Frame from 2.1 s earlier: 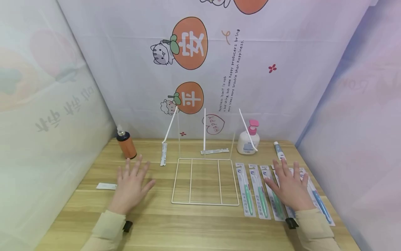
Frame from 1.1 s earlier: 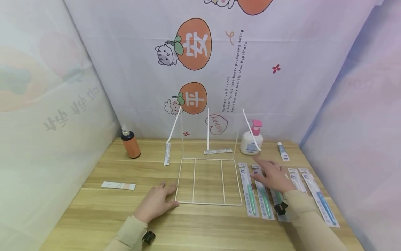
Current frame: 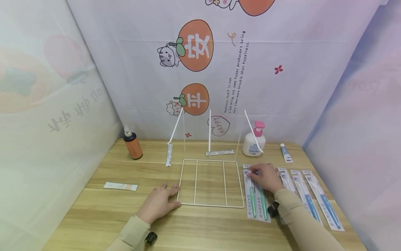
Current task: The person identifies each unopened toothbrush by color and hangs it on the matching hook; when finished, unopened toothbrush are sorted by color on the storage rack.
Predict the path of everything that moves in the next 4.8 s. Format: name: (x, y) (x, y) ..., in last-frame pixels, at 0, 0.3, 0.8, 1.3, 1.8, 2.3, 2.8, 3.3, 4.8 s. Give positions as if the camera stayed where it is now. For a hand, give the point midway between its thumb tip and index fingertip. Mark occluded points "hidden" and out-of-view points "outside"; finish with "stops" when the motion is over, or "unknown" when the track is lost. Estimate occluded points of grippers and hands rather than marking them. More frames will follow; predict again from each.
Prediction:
packaged green toothbrush: (251, 192) (250, 186) (246, 176) (227, 173) (211, 174) (210, 157) (210, 136) (209, 134) (210, 132)
right hand: (252, 172) (253, 166) (251, 159) (234, 162) (215, 164) (214, 147) (215, 126) (213, 124) (232, 134)

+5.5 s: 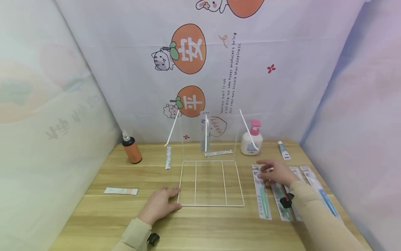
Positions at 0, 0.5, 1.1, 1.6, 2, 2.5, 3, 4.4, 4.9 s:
packaged green toothbrush: (261, 192) (261, 192) (261, 187) (243, 174) (227, 173) (210, 178) (208, 174) (206, 143) (205, 142)
right hand: (261, 169) (261, 175) (260, 168) (247, 156) (232, 158) (212, 166) (210, 163) (211, 131) (211, 131)

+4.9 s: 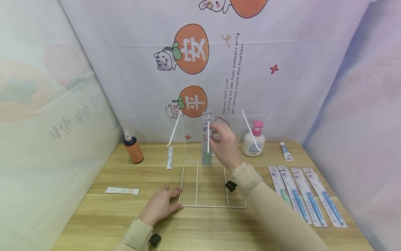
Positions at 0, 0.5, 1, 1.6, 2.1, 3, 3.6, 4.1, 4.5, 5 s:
packaged green toothbrush: (207, 143) (207, 142) (216, 138) stops
packaged green toothbrush: (281, 191) (281, 191) (281, 191) (281, 191) (286, 195) (287, 193) (278, 187) (252, 180) (230, 183) (218, 177)
right hand: (213, 132) (214, 134) (229, 139) (269, 161) (280, 176) (279, 173) (271, 165) (244, 163) (223, 169) (214, 166)

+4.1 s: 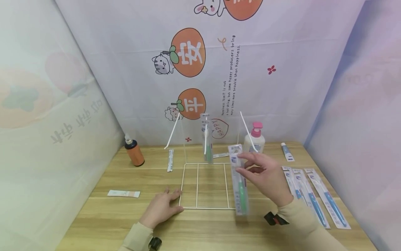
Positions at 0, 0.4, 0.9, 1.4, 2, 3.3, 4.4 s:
packaged green toothbrush: (239, 180) (216, 183) (209, 178) (208, 163) (206, 151) (208, 147) (208, 146)
right hand: (242, 164) (219, 170) (211, 167) (211, 152) (212, 142) (212, 142) (266, 150)

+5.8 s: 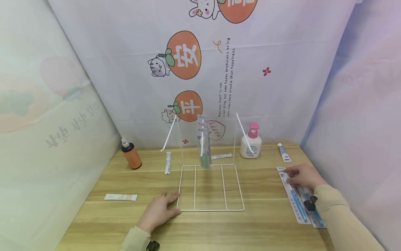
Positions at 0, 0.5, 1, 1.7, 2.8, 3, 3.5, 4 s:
packaged blue toothbrush: (293, 195) (292, 195) (288, 192) (265, 181) (243, 157) (239, 150) (236, 138) (235, 137)
right hand: (290, 176) (289, 175) (283, 170) (272, 165) (249, 147) (247, 139) (242, 127) (242, 126)

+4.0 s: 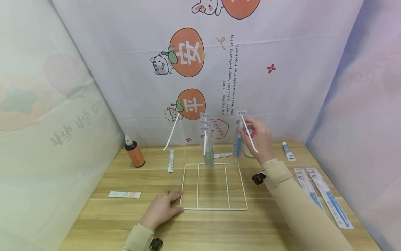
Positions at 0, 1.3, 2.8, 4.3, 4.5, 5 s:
packaged blue toothbrush: (310, 190) (310, 190) (313, 199) (310, 197) (309, 197) (305, 190)
right hand: (245, 125) (246, 125) (304, 172) (303, 175) (302, 175) (300, 168)

